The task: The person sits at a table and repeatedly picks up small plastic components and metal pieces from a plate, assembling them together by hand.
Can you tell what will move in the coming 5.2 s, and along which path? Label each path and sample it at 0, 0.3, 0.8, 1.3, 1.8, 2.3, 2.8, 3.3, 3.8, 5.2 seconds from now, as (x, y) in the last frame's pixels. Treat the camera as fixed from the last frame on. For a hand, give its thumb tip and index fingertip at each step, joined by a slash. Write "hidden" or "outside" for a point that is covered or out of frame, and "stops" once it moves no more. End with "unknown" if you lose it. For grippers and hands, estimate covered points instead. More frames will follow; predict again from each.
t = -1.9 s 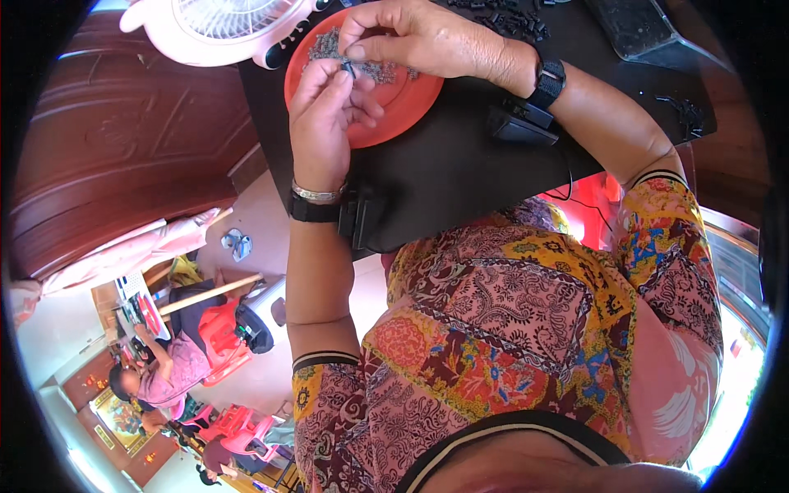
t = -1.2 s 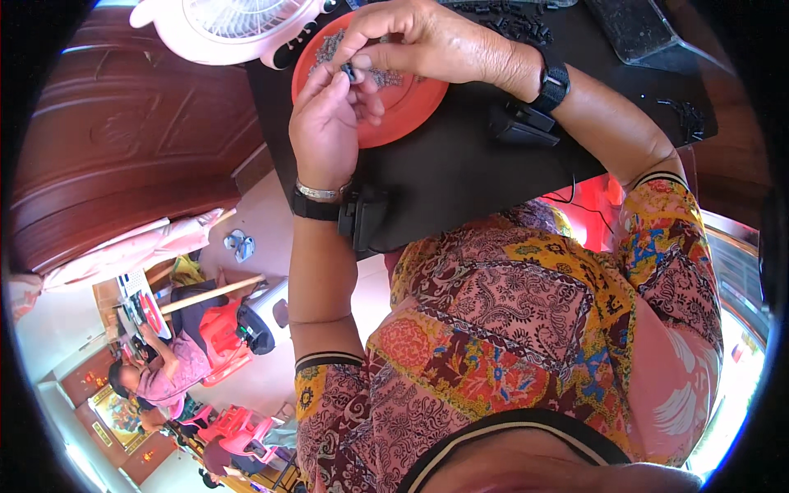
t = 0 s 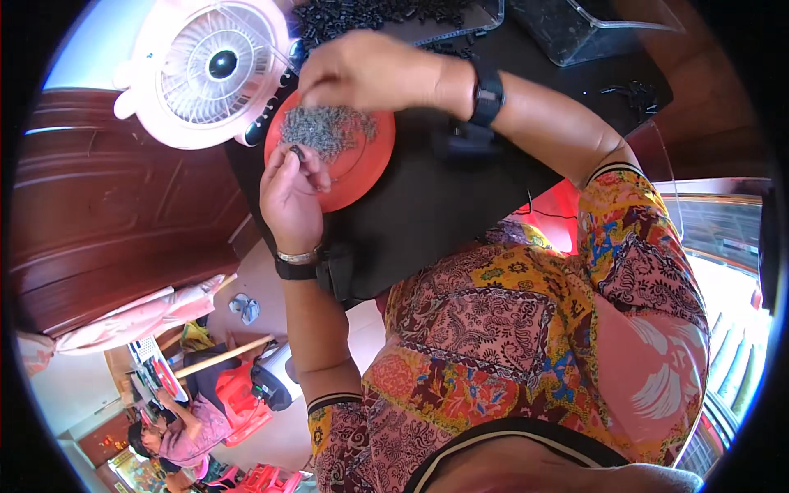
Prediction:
small black plastic component: (297, 152) (296, 154) (302, 149) (284, 152) (287, 152) (311, 151) (314, 154) (318, 155) (318, 147) hidden
small black plastic component: hidden hidden hidden hidden hidden (306, 122) (307, 140) (309, 141) (317, 140) hidden
left hand: (288, 155)/(306, 152) (285, 156)/(304, 158) (293, 151)/(311, 153) (273, 156)/(293, 153) (275, 156)/(295, 158) (301, 155)/(320, 153) (302, 157)/(325, 153) (305, 156)/(326, 156) (311, 152)/(326, 154) (322, 133)/(340, 138)
right hand: (320, 104)/(314, 91) (390, 52)/(391, 47) (386, 49)/(387, 45) (383, 57)/(384, 56) (386, 53)/(386, 49) (310, 116)/(300, 122) (308, 130)/(297, 139) (310, 130)/(297, 140) (317, 130)/(310, 136) unknown

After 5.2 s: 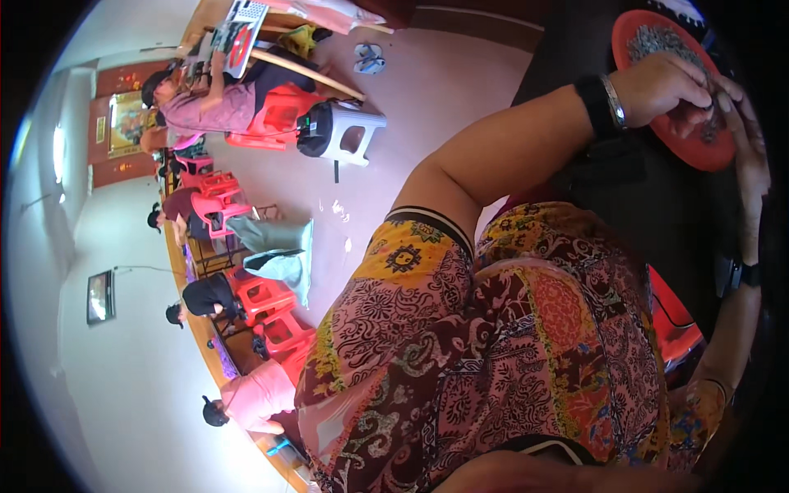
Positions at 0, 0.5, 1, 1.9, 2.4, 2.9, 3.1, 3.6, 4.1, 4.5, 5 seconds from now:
left hand: (705, 98)/(704, 118) (703, 104)/(704, 120) (704, 102)/(708, 117) (709, 107)/(708, 113) (708, 109)/(706, 115) (686, 77)/(694, 91) (684, 73)/(685, 85) (684, 75)/(695, 95) (685, 74)/(697, 94) (681, 73)/(691, 93) (683, 73)/(691, 88)

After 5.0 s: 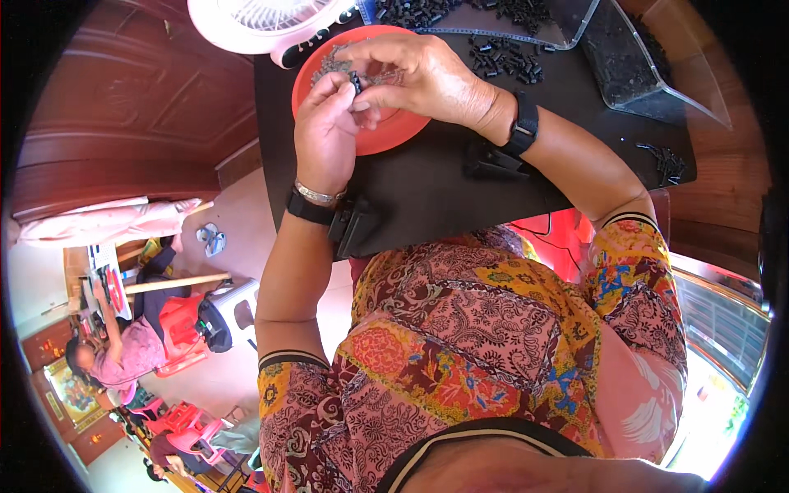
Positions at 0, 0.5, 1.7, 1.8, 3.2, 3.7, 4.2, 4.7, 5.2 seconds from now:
small black plastic component: hidden hidden hidden hidden hidden hidden (365, 51) (349, 71) (348, 75)
left hand: (342, 83)/(360, 82) (336, 84)/(354, 82) (342, 80)/(359, 84) (337, 81)/(354, 86) (328, 81)/(344, 85) (328, 80)/(344, 84) (329, 76)/(348, 78) (336, 77)/(350, 77) (337, 79)/(354, 75)
right hand: (362, 96)/(352, 67) (361, 99)/(351, 72) outside outside (434, 41)/(426, 33) (445, 42)/(440, 35) (371, 54)/(359, 49) (358, 71)/(339, 66) (358, 96)/(345, 69)

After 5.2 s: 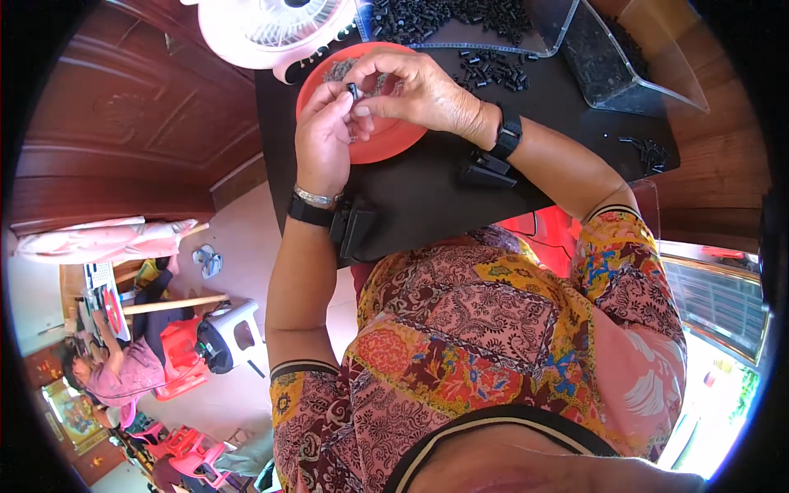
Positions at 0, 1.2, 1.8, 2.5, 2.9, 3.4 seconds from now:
small black plastic component: (353, 91) (324, 89) (345, 97) (330, 90) (357, 95) (362, 97)
left hand: (343, 94)/(358, 91) (314, 92)/(330, 94) (343, 103)/(347, 97) (321, 93)/(335, 93) (347, 97)/(364, 101) (353, 99)/(369, 103)
right hand: (362, 110)/(350, 86) (386, 92)/(380, 84) (394, 106)/(392, 98) (381, 89)/(381, 81) (366, 67)/(358, 75) (363, 75)/(360, 90)

